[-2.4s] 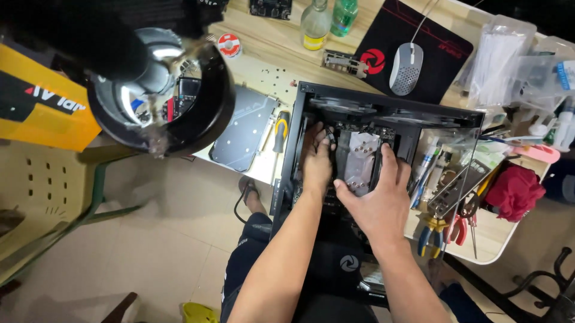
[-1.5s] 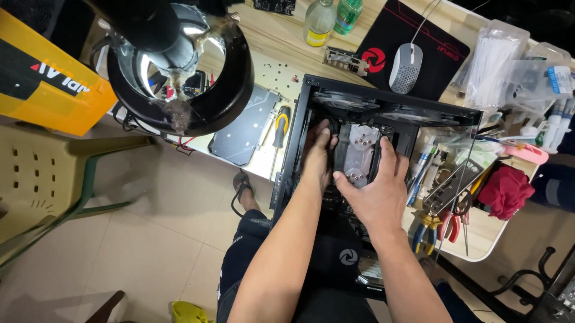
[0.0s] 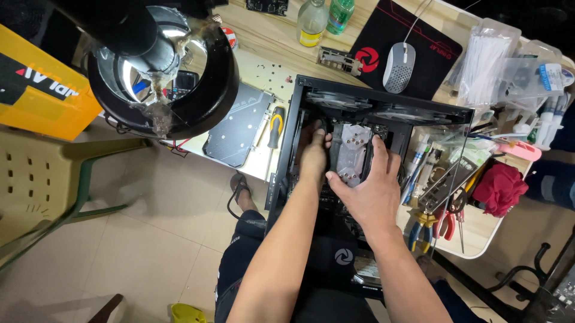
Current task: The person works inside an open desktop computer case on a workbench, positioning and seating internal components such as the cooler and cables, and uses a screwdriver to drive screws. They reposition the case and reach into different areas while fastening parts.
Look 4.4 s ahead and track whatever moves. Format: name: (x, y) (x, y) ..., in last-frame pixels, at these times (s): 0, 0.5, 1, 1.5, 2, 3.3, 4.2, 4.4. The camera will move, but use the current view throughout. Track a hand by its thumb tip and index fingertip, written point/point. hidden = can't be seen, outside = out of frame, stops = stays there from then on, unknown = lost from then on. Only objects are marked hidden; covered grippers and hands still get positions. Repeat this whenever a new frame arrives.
left hand: (324, 131)/(321, 123) (327, 110)/(329, 114) (325, 119)/(330, 116) (332, 123)/(331, 116) (331, 123)/(331, 113) (325, 125)/(322, 117) (336, 122)/(334, 119) (334, 122)/(333, 121)

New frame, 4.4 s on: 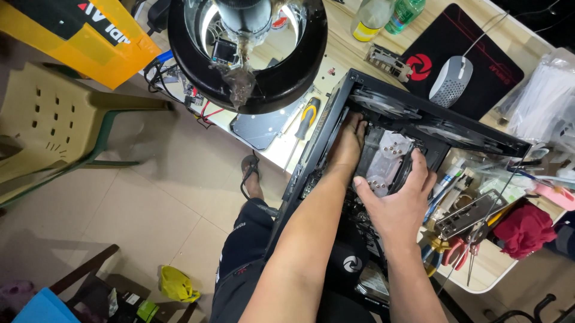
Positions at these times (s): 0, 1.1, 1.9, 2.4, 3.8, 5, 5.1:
black computer case: (388, 194) (388, 194) (388, 194) (388, 194) (388, 194) (371, 191) (370, 191)
motherboard with white tower cooler: (388, 162) (384, 162) (378, 160) (376, 158) (377, 164) (376, 158) (370, 157)
left hand: (366, 123)/(366, 121) (359, 128)/(363, 129) (361, 128)/(367, 126) (357, 116)/(364, 117) (323, 186)/(337, 181) (301, 148)/(301, 146) (301, 149)/(300, 144)
right hand: (357, 182)/(418, 150) (356, 182)/(416, 149) (355, 181)/(415, 148) (355, 181)/(415, 148) (368, 202)/(377, 133) (365, 196)/(375, 129) (361, 194)/(370, 128)

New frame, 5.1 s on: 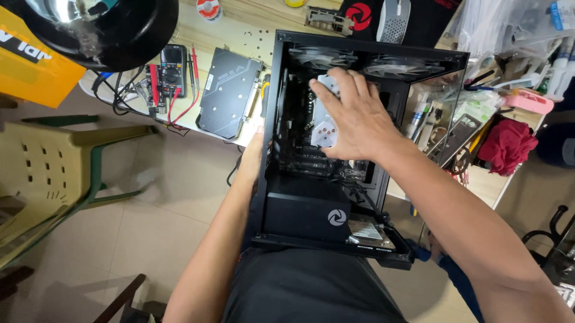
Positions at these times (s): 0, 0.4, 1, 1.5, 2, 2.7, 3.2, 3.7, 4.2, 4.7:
black computer case: (343, 148) (344, 149) (342, 150) (342, 152) (346, 151) (331, 150) (342, 152) (357, 150) (328, 150) (329, 149)
motherboard with white tower cooler: (327, 113) (325, 112) (324, 113) (325, 112) (328, 113) (312, 115) (324, 113) (336, 111) (314, 114) (313, 112)
left hand: (263, 125)/(267, 123) (263, 130)/(270, 126) (264, 126)/(271, 127) (258, 87)/(269, 97) (263, 82)/(279, 95) (250, 93)/(252, 97) (294, 136)/(294, 129) (289, 130)/(300, 114) (292, 135)/(295, 113) (294, 108)/(291, 91)
right hand: (328, 151)/(316, 84) (323, 151)/(312, 82) (319, 151)/(315, 79) (364, 148)/(367, 130) (362, 136)/(368, 117) (350, 142)/(367, 119) (358, 141)/(367, 119) (348, 133)/(359, 117) (354, 144)/(366, 119) (356, 143)/(371, 116)

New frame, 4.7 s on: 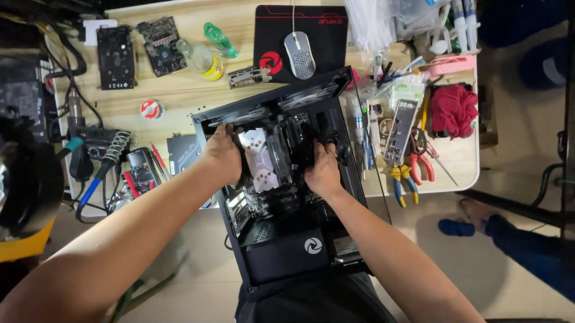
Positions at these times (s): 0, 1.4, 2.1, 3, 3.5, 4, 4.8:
black computer case: (287, 184) (289, 182) (286, 182) (296, 182) (301, 178) (310, 176) (310, 168)
motherboard with white tower cooler: (260, 160) (261, 160) (259, 161) (264, 160) (264, 158) (267, 158) (302, 138)
left hand: (236, 166)/(232, 152) (236, 167)/(238, 153) (240, 175)/(237, 159) (212, 206)/(233, 195) (211, 192)/(230, 178) (220, 186)/(231, 170) (200, 252)/(209, 204)
right hand: (313, 167)/(315, 139) (313, 172)/(315, 142) (314, 171)/(314, 142) (321, 158)/(315, 142) (317, 159)/(311, 144) (318, 162)/(314, 142) (348, 153)/(345, 137)

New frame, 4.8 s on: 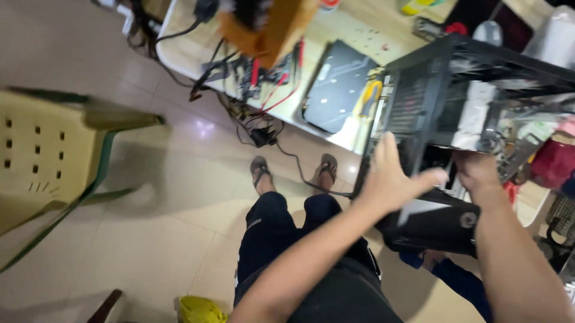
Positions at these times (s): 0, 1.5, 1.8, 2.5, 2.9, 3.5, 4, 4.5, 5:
black computer case: (445, 148) (460, 154) (476, 159) stops
yellow and black screwdriver: (368, 103) (368, 103) (368, 103) (368, 103) (385, 105) (390, 131) (539, 273) (570, 284) outside
left hand: (439, 171)/(388, 129) (437, 176)/(394, 133) (357, 156)/(356, 161) (351, 149)/(343, 148) (358, 149)/(353, 153) (353, 178)/(356, 187) (440, 292)/(432, 290) (393, 116)/(380, 125) (364, 43)/(359, 38)
right hand: (456, 154)/(458, 139) (461, 162)/(463, 148) (514, 189)/(508, 175) (449, 292)/(434, 274) (448, 288)/(429, 270) (459, 286)/(440, 270) (550, 301)/(497, 243) (540, 290)/(553, 269) (549, 319)/(533, 294)

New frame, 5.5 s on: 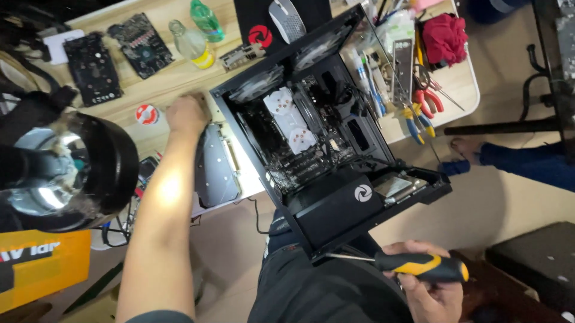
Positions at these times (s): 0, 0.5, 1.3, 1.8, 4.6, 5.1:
yellow and black screwdriver: (404, 264) (390, 237) (422, 205) (431, 199) (434, 122) (439, 121)
black microscope with ring light: (67, 172) (67, 172) (67, 172) (67, 172) hidden (215, 82)
left hand: (202, 106)/(199, 106) (246, 213)/(245, 221) (324, 235)/(323, 229) (331, 227)/(331, 222) unknown
right hand: (403, 275)/(407, 246) (406, 257)/(415, 224) (449, 215)/(446, 185) (456, 208)/(453, 178) (417, 133)/(425, 110) (422, 133)/(432, 96)

